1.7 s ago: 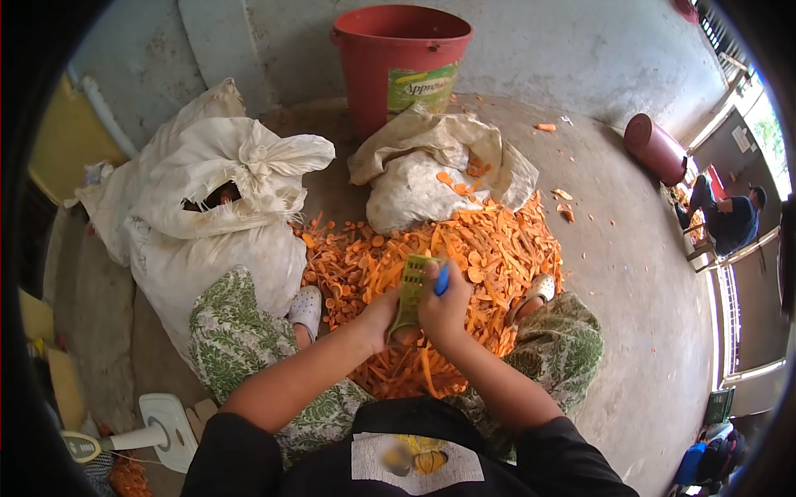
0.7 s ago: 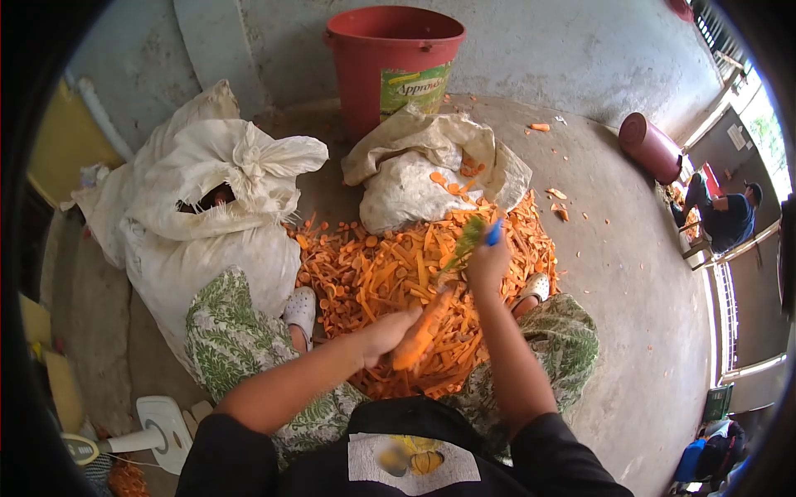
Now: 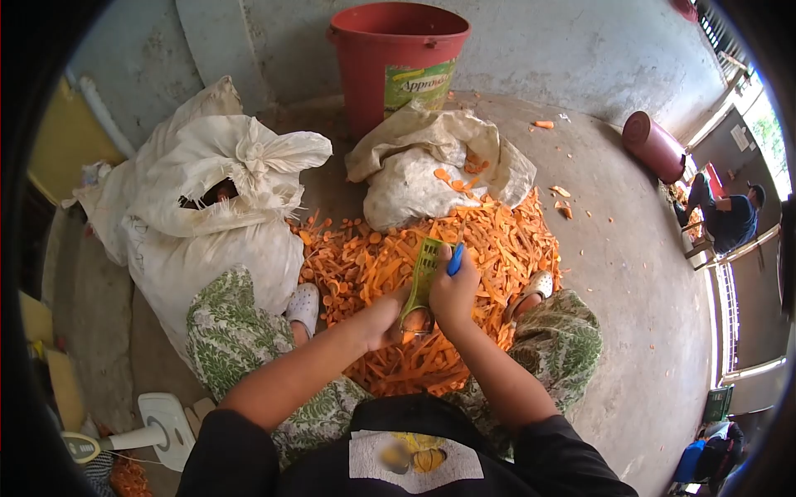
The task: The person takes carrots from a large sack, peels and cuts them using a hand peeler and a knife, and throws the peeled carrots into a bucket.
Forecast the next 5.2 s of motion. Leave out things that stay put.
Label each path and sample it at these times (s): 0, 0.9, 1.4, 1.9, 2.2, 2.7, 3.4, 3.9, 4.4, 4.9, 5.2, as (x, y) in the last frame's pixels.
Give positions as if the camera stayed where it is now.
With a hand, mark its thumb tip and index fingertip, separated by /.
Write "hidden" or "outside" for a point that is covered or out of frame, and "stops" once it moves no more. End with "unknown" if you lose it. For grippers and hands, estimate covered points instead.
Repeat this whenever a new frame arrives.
green hand peeler: (424, 276) (508, 237) (468, 284) (472, 315) (464, 313) (460, 301) (441, 297) (433, 316) (435, 318) (437, 304) (479, 287)
blue-handled knife: (458, 255) (539, 231) (484, 246) (454, 264) (457, 267) (455, 258) (461, 236) (418, 273) (419, 275) (427, 266) (486, 255)
long slender carrot: (415, 319) (434, 327) (405, 291) (423, 299) (414, 286) (415, 314) (406, 262) (395, 259) (398, 261) (398, 263) (394, 269)
left hand: (415, 287)/(428, 304) (426, 305)/(442, 327) (417, 284)/(417, 287) (424, 323)/(417, 305) (418, 309)/(408, 291) (412, 319)/(408, 295) (387, 284)/(388, 260) (398, 286)/(394, 266) (398, 284)/(391, 264) (394, 286)/(386, 269) (394, 289)/(387, 265)
right hand: (440, 252)/(443, 260) (534, 224)/(521, 229) (467, 248)/(473, 257) (458, 279)/(462, 279) (452, 280)/(458, 282) (458, 275)/(463, 277) (438, 253)/(429, 251) (434, 287)/(441, 281) (437, 287)/(447, 283) (443, 278)/(449, 276) (481, 281)/(487, 286)

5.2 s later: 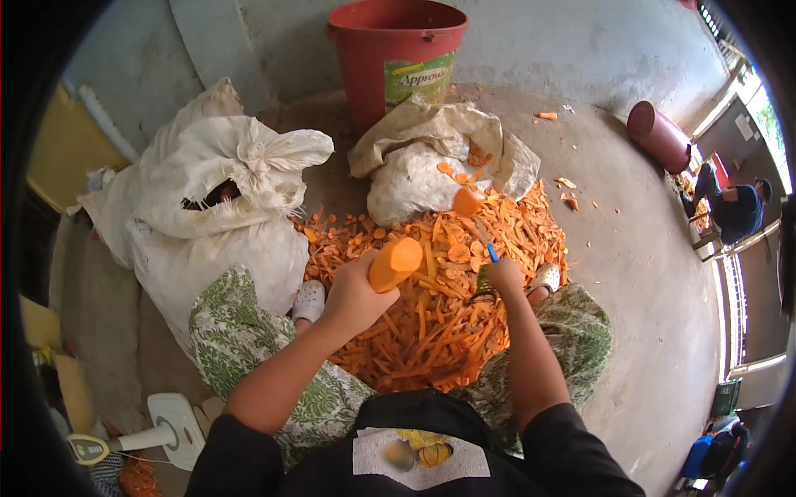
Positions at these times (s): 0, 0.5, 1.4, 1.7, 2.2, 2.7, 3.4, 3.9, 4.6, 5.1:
green hand peeler: (484, 281) (504, 298) (501, 295) (483, 284) (463, 271) (457, 271) (460, 271) (469, 262) (438, 284) (510, 240)
blue-handled knife: (490, 248) (512, 256) (500, 253) (481, 249) (460, 239) (454, 239) (456, 238) (509, 223) (478, 253) (544, 234)
long slender carrot: (394, 263) (390, 343) hidden hidden hidden hidden hidden hidden hidden hidden
thick stubby carrot: hidden hidden hidden hidden hidden hidden (203, 172) (359, 240) (429, 320) (442, 329)
left hand: (394, 284)/(387, 260) (373, 356)/(380, 335) (228, 188)/(226, 195) (212, 204)/(208, 206) (212, 213)/(208, 213) (223, 209)/(221, 205) (203, 172)/(205, 176) (341, 199)/(390, 224) (416, 280)/(443, 289) (436, 298)/(458, 320)
right hand: (485, 274)/(492, 280) (504, 270)/(510, 279) (504, 269)/(512, 275) (485, 262)/(494, 264) (465, 250)/(473, 251) (460, 252)/(467, 252) (462, 251)/(469, 251) (485, 224)/(484, 248) (460, 248)/(456, 266) (530, 230)/(516, 236)

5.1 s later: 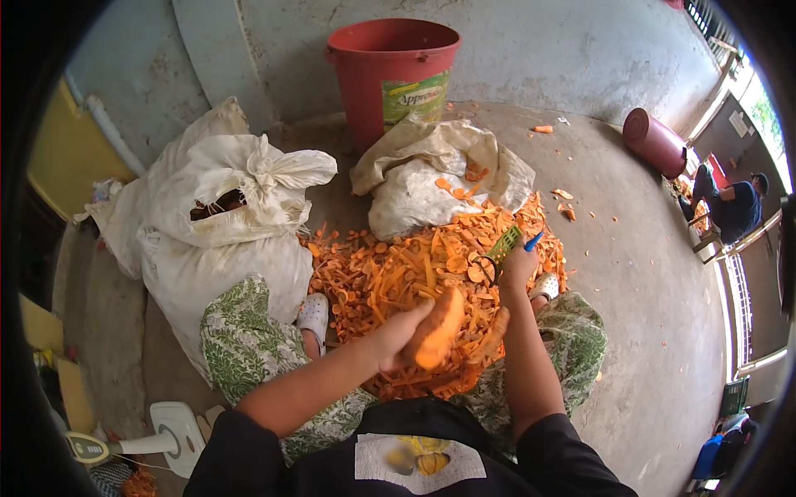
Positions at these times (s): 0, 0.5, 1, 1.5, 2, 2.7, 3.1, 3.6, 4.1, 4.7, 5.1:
green hand peeler: (502, 247) (431, 277) (428, 275) (456, 261) (483, 247) (428, 281) (492, 243) (500, 241) (491, 243) (488, 242) (422, 277)
blue-handled knife: (535, 240) (466, 255) (466, 257) (497, 245) (526, 234) (467, 265) (530, 233) (535, 232) (526, 231) (525, 232) (454, 258)
thick stubby carrot: (437, 328) (423, 324) (418, 318) (417, 313) (421, 314) (408, 320) (423, 322) (431, 332) (430, 332) (420, 313) (412, 325)
left hand: (430, 299)/(452, 320) (411, 287)/(433, 299) (411, 281)/(431, 297) (418, 284)/(436, 308) (418, 288)/(437, 303) (414, 282)/(437, 297) (423, 290)/(444, 311) (428, 296)/(445, 314) (428, 297)/(447, 317) (413, 285)/(435, 299) (409, 282)/(431, 297)
right hand: (521, 237)/(507, 243) (453, 250)/(452, 261) (450, 245)/(444, 264) (477, 238)/(468, 249) (507, 226)/(495, 242) (451, 251)/(446, 259) (515, 227)/(502, 239) (517, 225)/(504, 230) (509, 223)/(498, 231) (511, 227)/(501, 241) (453, 246)/(449, 252)

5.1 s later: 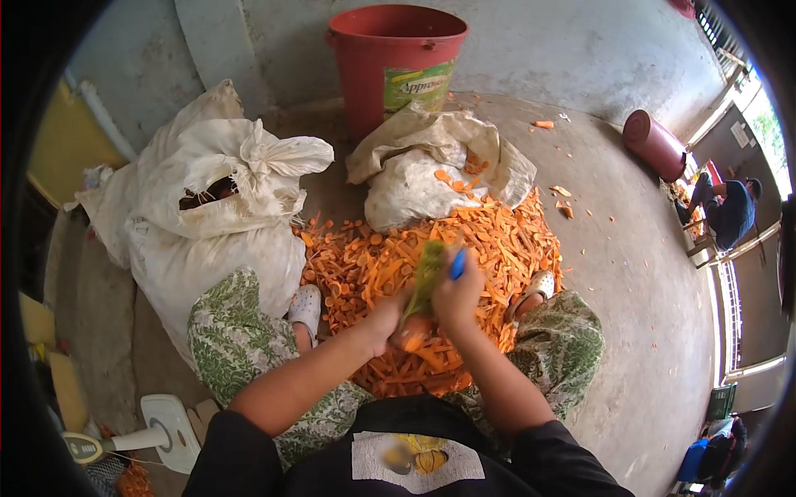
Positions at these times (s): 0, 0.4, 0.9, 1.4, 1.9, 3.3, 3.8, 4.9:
green hand peeler: (425, 278) (439, 271) (465, 261) (467, 261) (460, 266) (436, 324) (457, 299) (426, 319)
blue-handled knife: (460, 260) (485, 255) (512, 244) (513, 244) (509, 250) (425, 288) (462, 268) (414, 282)
thick stubby carrot: (413, 328) (410, 322) (416, 316) (416, 315) (416, 313) (399, 280) (413, 337) (397, 272)
left hand: (411, 283)/(433, 298) (416, 285)/(437, 300) (415, 287)/(439, 308) (417, 289)/(438, 309) (413, 285)/(434, 300) (407, 301)/(403, 273) (422, 350)/(436, 321) (402, 294)/(394, 265)
right hand: (459, 247)/(455, 253) (465, 243)/(454, 254) (490, 238)/(476, 249) (494, 237)/(480, 251) (483, 240)/(475, 248) (435, 299)/(441, 298) (456, 276)/(461, 287) (428, 294)/(435, 295)

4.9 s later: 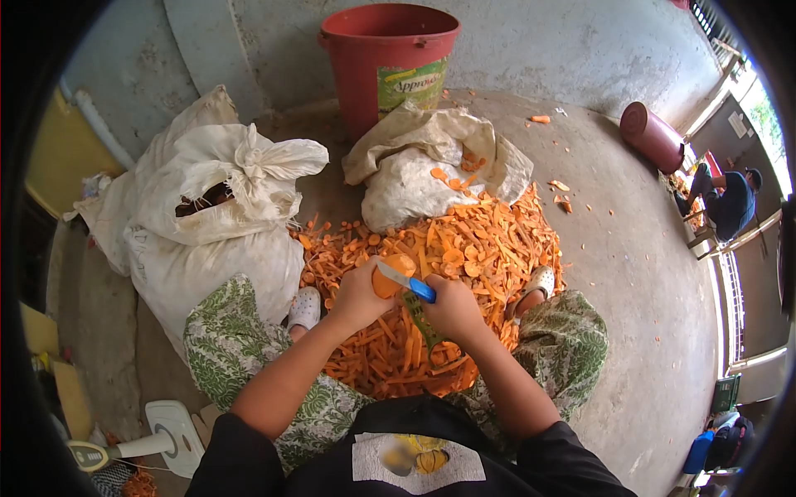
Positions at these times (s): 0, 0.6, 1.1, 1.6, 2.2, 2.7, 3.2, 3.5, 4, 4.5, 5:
green hand peeler: (423, 321) (471, 294) (517, 281) (512, 278) (476, 274) (459, 270) (443, 271) (443, 267) (450, 265) (457, 273) (405, 320)
blue-handled knife: (410, 283) (471, 254) (538, 243) (530, 239) (485, 237) (463, 237) (446, 238) (446, 234) (454, 231) (463, 235) (428, 264)
thick stubby carrot: (392, 275) (379, 278) (379, 175) hidden hidden hidden hidden hidden hidden hidden hidden
large tapered carrot: hidden hidden hidden hidden hidden hidden hidden hidden (194, 205) (237, 183) (356, 285)
left hand: (398, 297)/(389, 267) (385, 280)/(390, 257) (386, 195)/(386, 172) (262, 150)/(260, 149) (208, 206)/(202, 207) (215, 237)/(210, 231) (222, 227)/(219, 225) (226, 209)/(219, 205) (185, 191)/(185, 186) (222, 164)/(242, 164) (305, 249)/(338, 259)
right hand: (425, 295)/(432, 296) (475, 272)/(484, 280) (529, 248)/(532, 260) (519, 247)/(524, 257) (480, 247)/(488, 256) (460, 245)/(470, 253) (445, 248)/(455, 254) (445, 244)/(455, 250) (451, 240)/(462, 247) (461, 249)/(469, 251) (407, 284)/(401, 291)

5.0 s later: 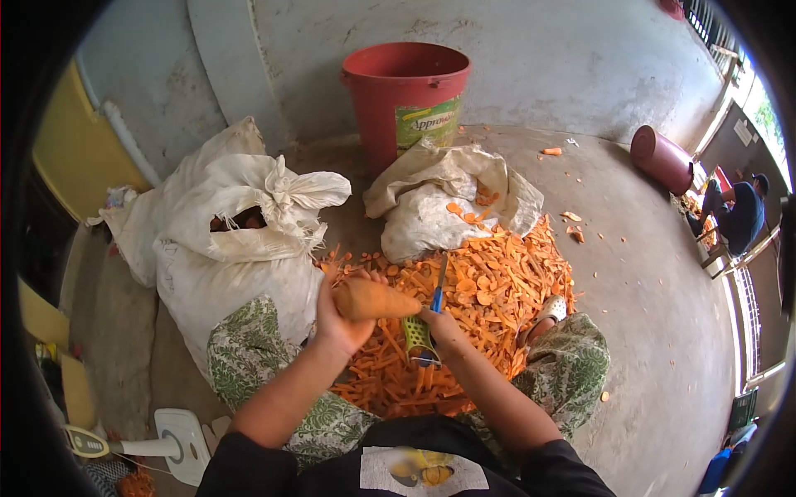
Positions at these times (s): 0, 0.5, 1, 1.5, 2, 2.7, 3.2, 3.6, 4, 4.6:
green hand peeler: (418, 338) (424, 324) (432, 308) (420, 319) (471, 282) (420, 318) (417, 320) (434, 306) (497, 270) (421, 313)
blue-handled knife: (439, 288) (439, 282) (471, 276) (455, 291) (507, 272) (452, 293) (447, 296) (472, 288) (529, 263) (456, 292)
large tapered carrot: (374, 301) (412, 333) (406, 344) (412, 352) (414, 343) (414, 356) (412, 358) (408, 348) (429, 343) (413, 349)
left hand: (331, 268)/(360, 278) (404, 307)/(419, 314) (408, 307)/(423, 318) (408, 314)/(428, 322) (413, 315)/(432, 332) (413, 315)/(432, 327) (412, 315)/(428, 328) (412, 313)/(428, 328) (426, 319)/(441, 341) (414, 305)/(433, 315)
right hand: (420, 305)/(415, 312) (439, 297)/(443, 299) (449, 279)/(441, 292) (438, 288)/(433, 301) (491, 264)/(479, 274) (441, 288)/(440, 298) (435, 296)/(433, 299) (454, 278)/(450, 286) (510, 258)/(498, 266) (441, 283)/(444, 300)

